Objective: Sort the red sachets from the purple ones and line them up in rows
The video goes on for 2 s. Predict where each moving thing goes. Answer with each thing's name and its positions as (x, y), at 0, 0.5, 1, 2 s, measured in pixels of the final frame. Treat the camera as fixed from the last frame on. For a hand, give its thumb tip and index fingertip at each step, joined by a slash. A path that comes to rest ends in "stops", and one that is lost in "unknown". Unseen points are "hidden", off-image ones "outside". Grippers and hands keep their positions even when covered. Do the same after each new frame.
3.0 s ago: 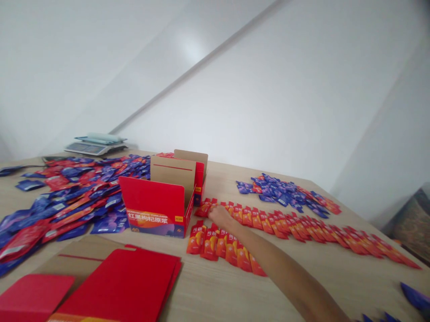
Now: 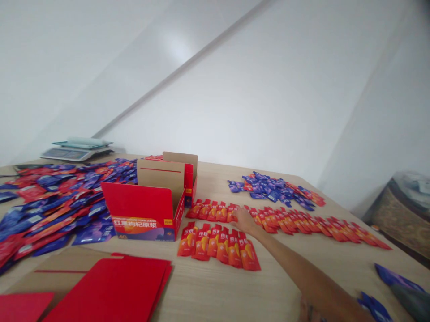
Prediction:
right hand: (232, 222)/(233, 219) (232, 224)/(230, 215) (261, 218)/(259, 206) (267, 231)/(266, 217)

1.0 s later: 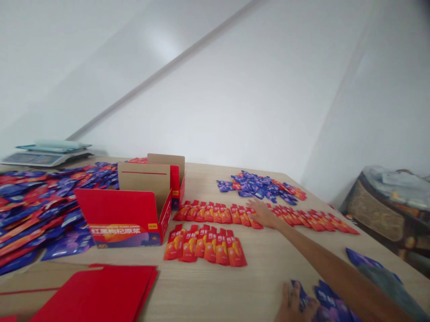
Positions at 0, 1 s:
left hand: outside/(325, 304) outside
right hand: (248, 216)/(246, 205) (254, 228)/(253, 214)

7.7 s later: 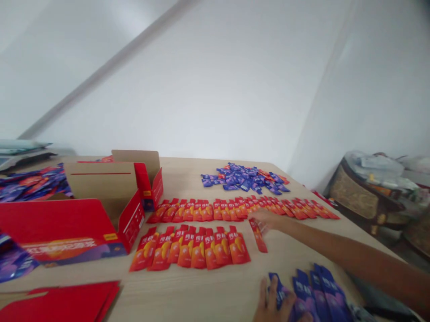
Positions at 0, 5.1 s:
left hand: outside/(300, 306) outside
right hand: (247, 219)/(249, 221) (264, 249)/(260, 231)

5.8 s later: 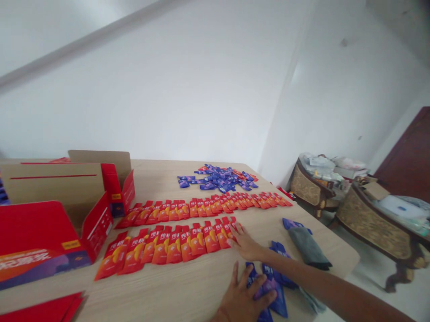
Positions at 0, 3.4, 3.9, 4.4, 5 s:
bunch of red sachets: (252, 177) (242, 168) (261, 172) (260, 215) (255, 222)
right hand: (228, 241)/(230, 227) (238, 168)/(240, 166) (256, 172)/(257, 173) (255, 210)/(258, 208) (254, 215)/(255, 207)

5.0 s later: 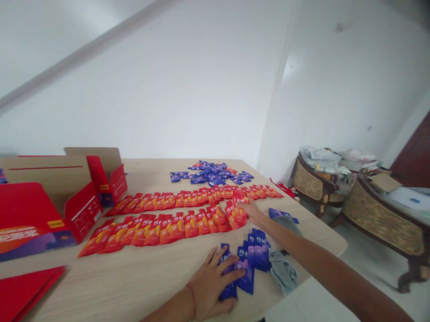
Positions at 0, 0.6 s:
bunch of red sachets: (236, 211) (223, 215)
right hand: (233, 204)/(237, 197) (227, 210)/(228, 207)

